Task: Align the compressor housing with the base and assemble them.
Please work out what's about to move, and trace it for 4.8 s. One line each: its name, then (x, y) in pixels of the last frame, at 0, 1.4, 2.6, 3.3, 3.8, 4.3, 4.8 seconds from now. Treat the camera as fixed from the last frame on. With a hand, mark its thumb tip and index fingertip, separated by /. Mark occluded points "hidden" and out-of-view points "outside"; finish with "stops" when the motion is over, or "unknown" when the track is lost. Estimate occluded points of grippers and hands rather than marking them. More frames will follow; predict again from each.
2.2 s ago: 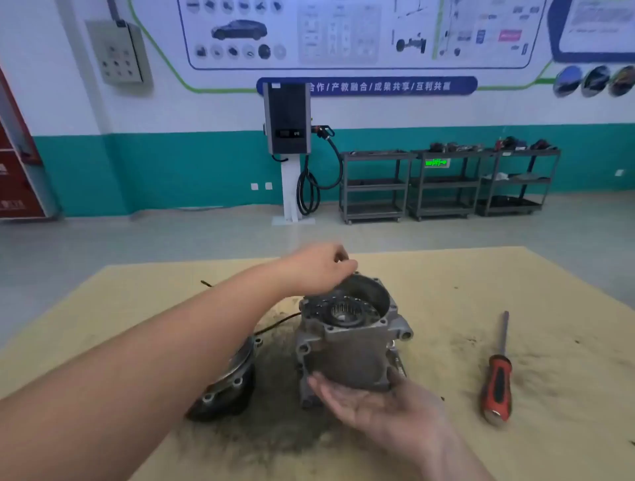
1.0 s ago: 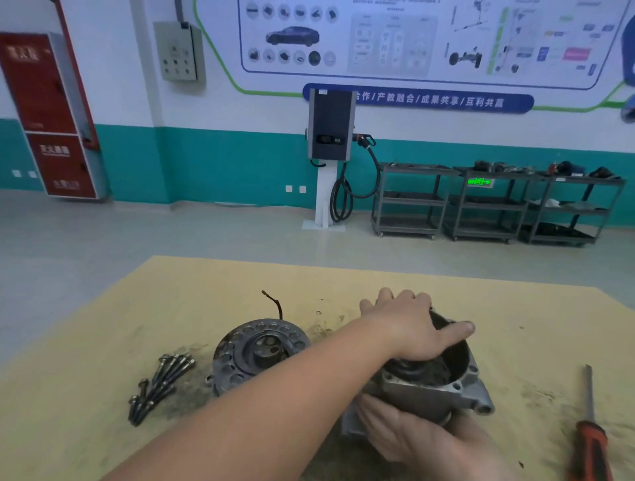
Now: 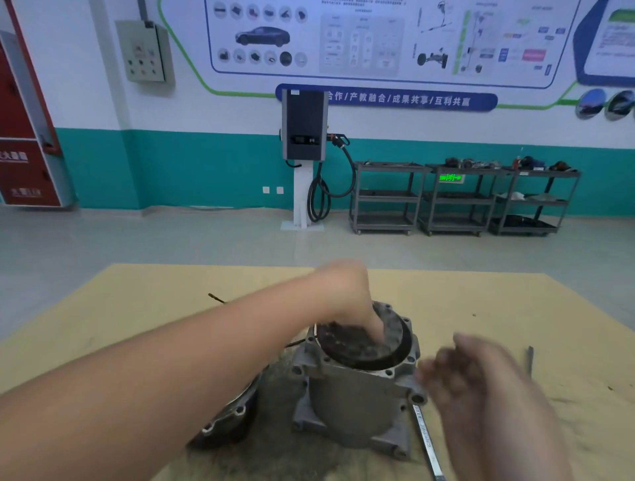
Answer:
gray metal compressor housing: (357, 387) (357, 387) hidden hidden hidden (233, 332) (244, 332)
round compressor base with pulley: (228, 417) (233, 403) (153, 398) (153, 398) (153, 398) (153, 398) (163, 413)

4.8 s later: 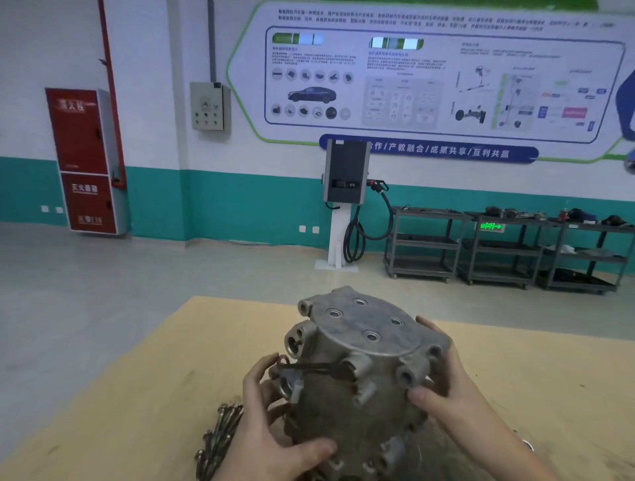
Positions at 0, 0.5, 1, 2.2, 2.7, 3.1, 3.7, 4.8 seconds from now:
gray metal compressor housing: (359, 382) (354, 382) (411, 372) (441, 365) (434, 367) (431, 371) (433, 362) (432, 373)
round compressor base with pulley: (350, 471) outside (406, 469) (427, 460) (432, 464) (427, 464) (427, 462) (421, 464)
left hand: (335, 469)/(285, 355) outside/(295, 392) (423, 474)/(364, 391) (423, 469)/(372, 382) (430, 475)/(371, 374) (425, 462)/(352, 360) (430, 464)/(352, 361) (427, 470)/(369, 386)
right hand: (392, 400)/(409, 322) (380, 467)/(368, 367) (443, 416)/(429, 354) (440, 338)/(494, 321) (459, 347)/(483, 317) (453, 354)/(482, 324) (460, 346)/(485, 318) (448, 352)/(481, 327)

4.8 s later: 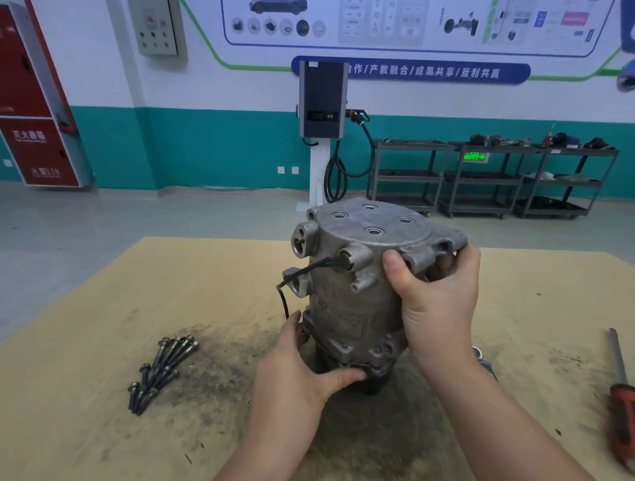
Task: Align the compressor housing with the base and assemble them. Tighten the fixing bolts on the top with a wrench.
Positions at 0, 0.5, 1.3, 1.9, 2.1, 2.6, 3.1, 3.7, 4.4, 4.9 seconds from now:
left hand: (368, 380)/(314, 307) (360, 370)/(325, 311) (365, 371)/(323, 314) (322, 346)/(307, 356) (327, 346)/(311, 354) (363, 385)/(340, 305) (346, 361)/(338, 329) (311, 313)/(331, 301) (220, 325)/(236, 317) (199, 343)/(206, 334)
right hand: (383, 258)/(428, 232) (396, 255)/(432, 231) (387, 257)/(429, 231) (398, 259)/(423, 220) (401, 259)/(425, 225) (502, 203)/(491, 202) (423, 233)/(424, 213) (413, 239)/(404, 221) (477, 367)/(499, 389) (465, 332)/(476, 370)

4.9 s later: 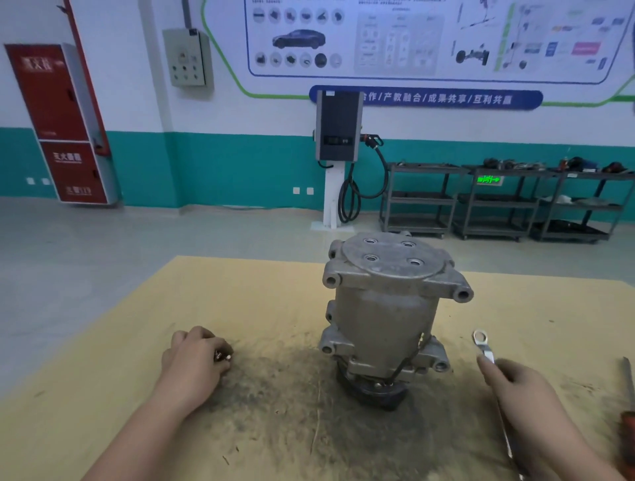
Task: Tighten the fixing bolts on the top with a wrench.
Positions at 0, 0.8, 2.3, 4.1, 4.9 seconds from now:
gray metal compressor housing: (387, 307) (387, 307) (379, 305) (380, 331) (385, 316)
silver offset ring wrench: (499, 397) (475, 276) (481, 223) (356, 245) (492, 227)
long hex-head bolt: (224, 356) (372, 244) (368, 256) hidden (393, 250)
left hand: (230, 357)/(235, 349) (376, 240)/(373, 240) (345, 241)/(348, 237) (390, 290)/(383, 245) (378, 277)/(357, 250)
right hand: (476, 356)/(488, 392) (485, 235)/(488, 222) (470, 222)/(459, 215) (358, 246)/(350, 239) (488, 225)/(496, 207)

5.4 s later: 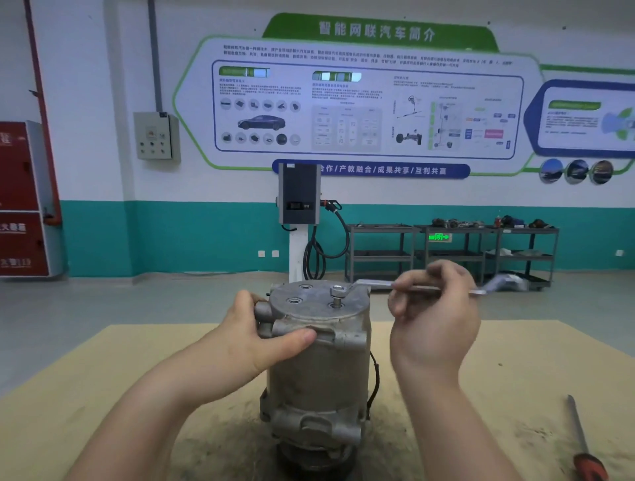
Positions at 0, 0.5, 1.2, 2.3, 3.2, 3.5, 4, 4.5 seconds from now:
gray metal compressor housing: (317, 367) (309, 390) (319, 370) (301, 406) (317, 368) (318, 367) (318, 372) (307, 395)
silver offset ring wrench: (432, 288) (248, 292) (408, 270) (240, 306) (415, 269) (410, 270) (423, 280) (264, 291)
left hand: (311, 331)/(283, 308) (318, 332)/(287, 314) (295, 320)/(283, 295) (301, 346)/(298, 328) (300, 322)/(284, 298) (301, 320)/(284, 298) (310, 326)/(283, 304) (321, 344)/(350, 316)
right hand: (437, 263)/(429, 267) (256, 288)/(246, 282) (396, 268)/(401, 249) (242, 301)/(236, 289) (417, 259)/(409, 252) (411, 261)/(403, 254) (423, 269)/(419, 260) (297, 310)/(263, 268)

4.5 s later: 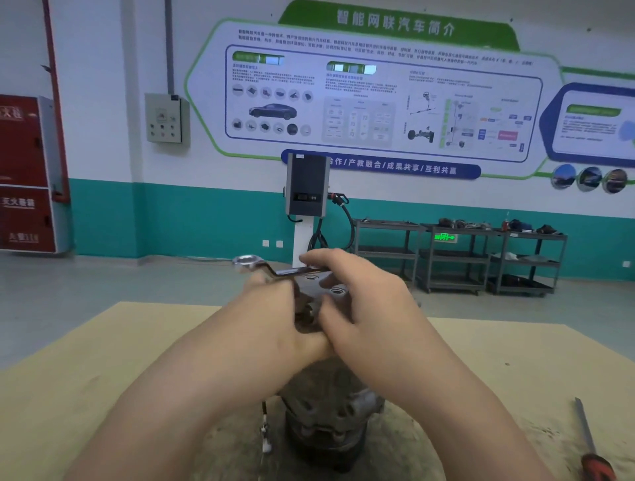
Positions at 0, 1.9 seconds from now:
gray metal compressor housing: (325, 377) (343, 348)
left hand: (348, 326)/(384, 298) (256, 244)/(274, 256)
right hand: (322, 292)/(290, 247) (396, 300)/(406, 303)

